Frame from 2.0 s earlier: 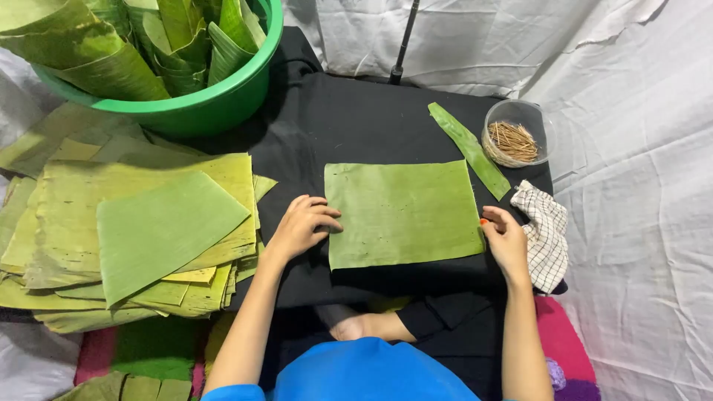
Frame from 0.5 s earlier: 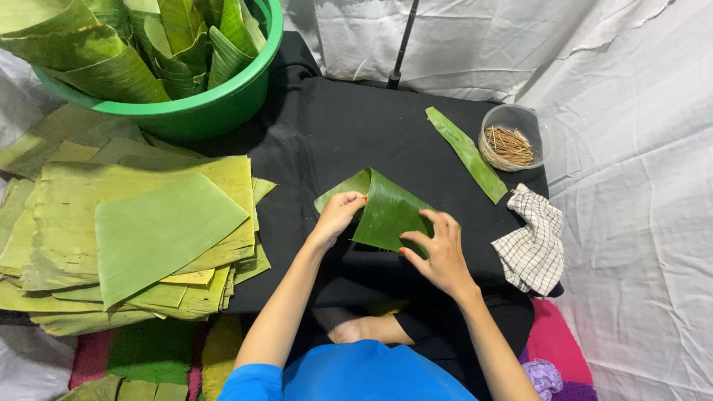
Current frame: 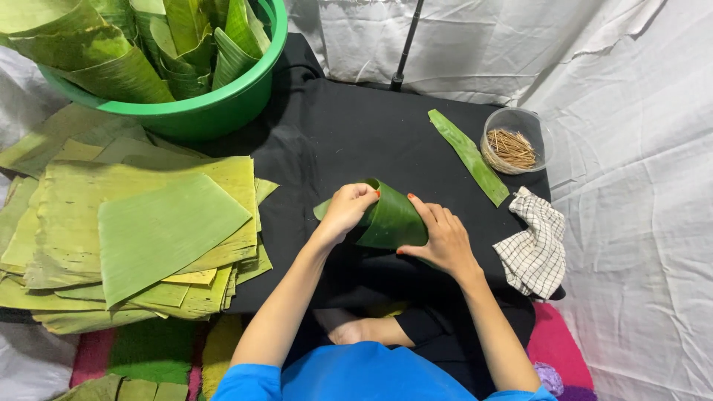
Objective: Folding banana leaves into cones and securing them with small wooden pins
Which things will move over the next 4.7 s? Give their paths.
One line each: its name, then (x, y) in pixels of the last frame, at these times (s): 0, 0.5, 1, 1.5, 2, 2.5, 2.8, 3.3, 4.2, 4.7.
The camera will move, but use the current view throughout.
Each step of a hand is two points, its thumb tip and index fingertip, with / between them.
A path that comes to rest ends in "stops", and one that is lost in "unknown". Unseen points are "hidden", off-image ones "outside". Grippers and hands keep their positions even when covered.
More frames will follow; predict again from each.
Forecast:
green banana leaf sheet (cone): (392, 221) (408, 231) (402, 235) (398, 231) (396, 225) (398, 219) (402, 217) (394, 221) (421, 219) (477, 175)
left hand: (376, 198)/(379, 206) (360, 213)/(365, 208) (373, 196)/(378, 197) (380, 209)/(375, 210) (395, 214)/(387, 215) (397, 221)/(392, 217) (394, 223)/(372, 238) (404, 232)/(390, 225) (424, 230)/(412, 210) (482, 184)/(472, 169)
right hand: (401, 250)/(411, 196) (414, 247)/(421, 219) (391, 249)/(409, 216) (388, 277)/(402, 206) (380, 259)/(405, 208) (388, 254)/(407, 223) (386, 254)/(404, 226) (398, 269)/(409, 224) (449, 246)/(449, 226) (522, 205)/(515, 196)

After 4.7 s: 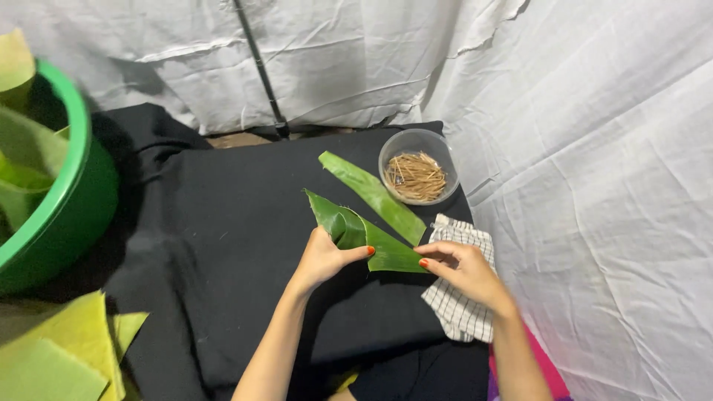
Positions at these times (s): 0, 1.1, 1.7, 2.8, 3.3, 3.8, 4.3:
green banana leaf sheet (cone): (370, 239) (386, 213) (386, 211) (268, 308) (238, 353) (251, 350) (257, 352)
small wooden pin: hidden hidden hidden (299, 331) (266, 383) (281, 371) (293, 357)
left hand: (374, 253)/(363, 234) (387, 228)/(379, 208) (390, 228)/(382, 207) (299, 329)/(282, 309) (275, 375)/(260, 350) (284, 377)/(270, 348) (286, 379)/(274, 351)
right hand: (425, 262)/(416, 251) (409, 181)/(408, 180) (415, 174)/(410, 170) (304, 331)/(311, 341) (273, 378)/(277, 392) (290, 369)/(287, 370) (299, 349)/(296, 353)

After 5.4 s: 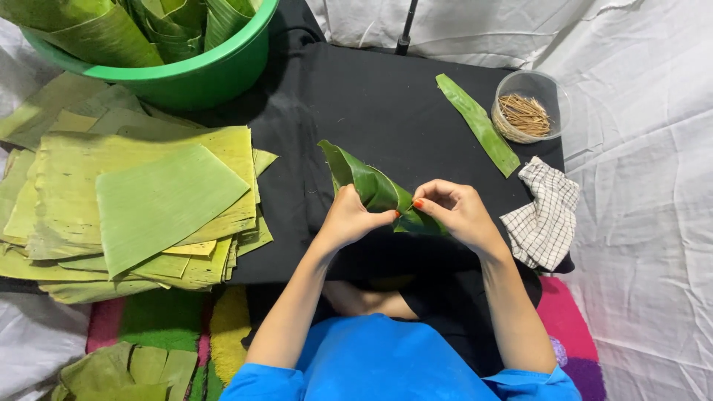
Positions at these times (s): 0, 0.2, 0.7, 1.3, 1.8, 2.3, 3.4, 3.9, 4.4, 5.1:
green banana leaf sheet (cone): (381, 194) (382, 194) (386, 196) (386, 188) (386, 183) (387, 183) (378, 188) (377, 186) (378, 194) (366, 185)
left hand: (401, 218)/(391, 202) (402, 217)/(388, 202) (376, 198)/(369, 194) (352, 180)/(358, 190) (363, 195)/(365, 189) (367, 204)/(366, 186) (339, 177)/(333, 155) (347, 185)/(348, 174) (348, 191)/(346, 171) (325, 174)/(324, 163)
right hand: (416, 204)/(413, 205) (410, 209)/(411, 208) (431, 211)/(425, 193) (436, 198)/(433, 188) (446, 193)/(438, 186) (450, 197)/(445, 191) (449, 194)/(446, 193) (426, 211)/(433, 195) (425, 212)/(427, 200) (408, 219)/(411, 195)

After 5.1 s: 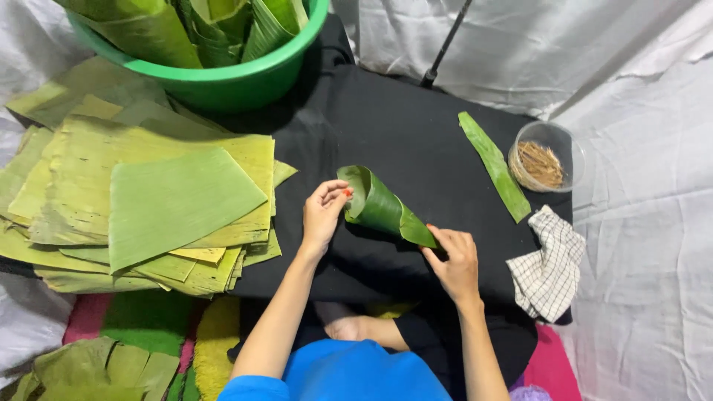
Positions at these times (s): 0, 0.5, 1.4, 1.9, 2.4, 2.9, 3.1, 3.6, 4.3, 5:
green banana leaf sheet (cone): (385, 209) (400, 200) (391, 208) (386, 198) (337, 94) outside outside (200, 20) stops
pale green trapezoid leaf piece: (178, 204) (178, 204) (178, 204) (178, 204) (178, 204) (178, 204) (178, 204) (178, 204) (198, 190) (172, 127)
yellow-green streaked banana leaf sheet: (89, 176) (89, 176) (89, 176) (89, 176) (89, 176) (89, 176) (89, 176) (89, 176) (89, 176) (166, 216)
left hand: (348, 194)/(347, 183) (353, 196)/(312, 156) (372, 206)/(336, 160) (370, 223)/(362, 180) (307, 137)/(294, 61) (186, 8)/outside (196, 42)/outside (140, 139)/(118, 111) (75, 202)/(53, 189) (82, 241)/(78, 231)
right hand: (423, 248)/(429, 226) (430, 242)/(433, 230) (411, 252)/(395, 245) (388, 243)/(392, 218) (337, 157)/(344, 128) (207, 23)/outside (213, 53)/outside (227, 119)/(210, 101) (259, 174)/(267, 160) (239, 143)/(242, 138)

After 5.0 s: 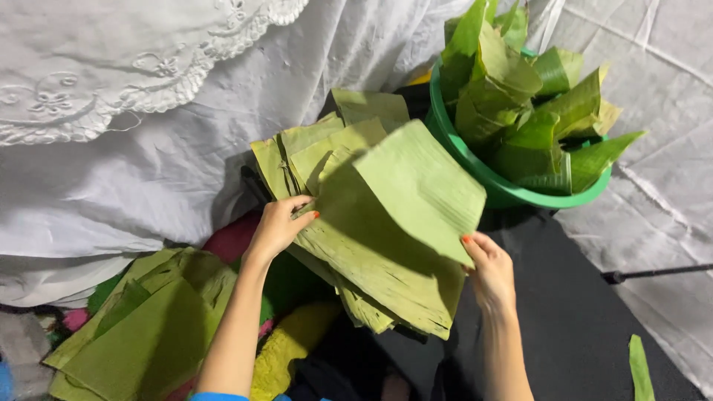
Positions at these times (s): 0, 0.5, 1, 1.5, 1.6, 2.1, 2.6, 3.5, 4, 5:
pale green trapezoid leaf piece: (426, 189) (391, 199) stops
yellow-green streaked banana leaf sheet: (373, 245) (383, 271) (380, 286) (410, 341) (452, 344) outside outside outside stops
left hand: (313, 214)/(312, 202) (317, 218)/(304, 206) (306, 227)/(301, 222) (313, 255)/(310, 251) (353, 265)/(352, 257) (497, 371)/(492, 361) (487, 353)/(506, 341) (470, 397)/(507, 343) (469, 394)/(506, 338) (496, 356)/(513, 327)
right hand: (461, 238)/(462, 233) (461, 289)/(474, 286) (458, 314)/(459, 319) (504, 385)/(497, 387) outside outside outside (519, 393)/(539, 373) outside outside

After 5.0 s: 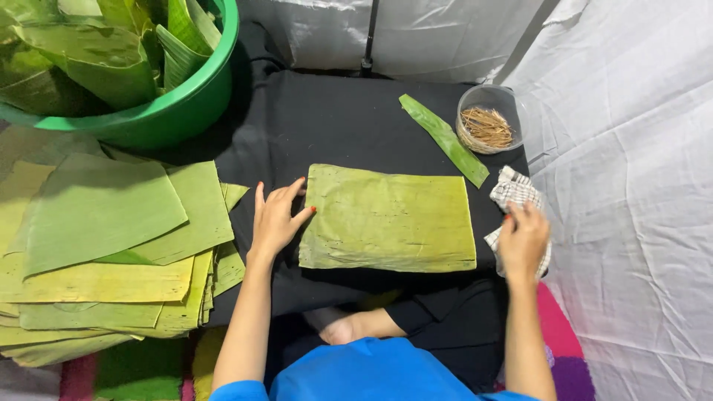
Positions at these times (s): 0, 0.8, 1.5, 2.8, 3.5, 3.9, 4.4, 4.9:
white checkered cloth: (517, 217) (527, 226) (519, 216) (387, 199) (381, 207) (510, 218) (520, 222) (520, 222)
left hand: (312, 211)/(302, 180) (309, 201)/(297, 168) (309, 211)/(313, 192) (308, 211)/(308, 192) (313, 210)/(310, 192) (306, 208)/(298, 182) stops
right hand: (511, 219)/(507, 206) (461, 215)/(464, 208) (497, 220)/(523, 199) (365, 201)/(367, 173) (362, 214)/(360, 184) (523, 214)/(526, 186) (446, 218)/(463, 203) (451, 219)/(455, 210)

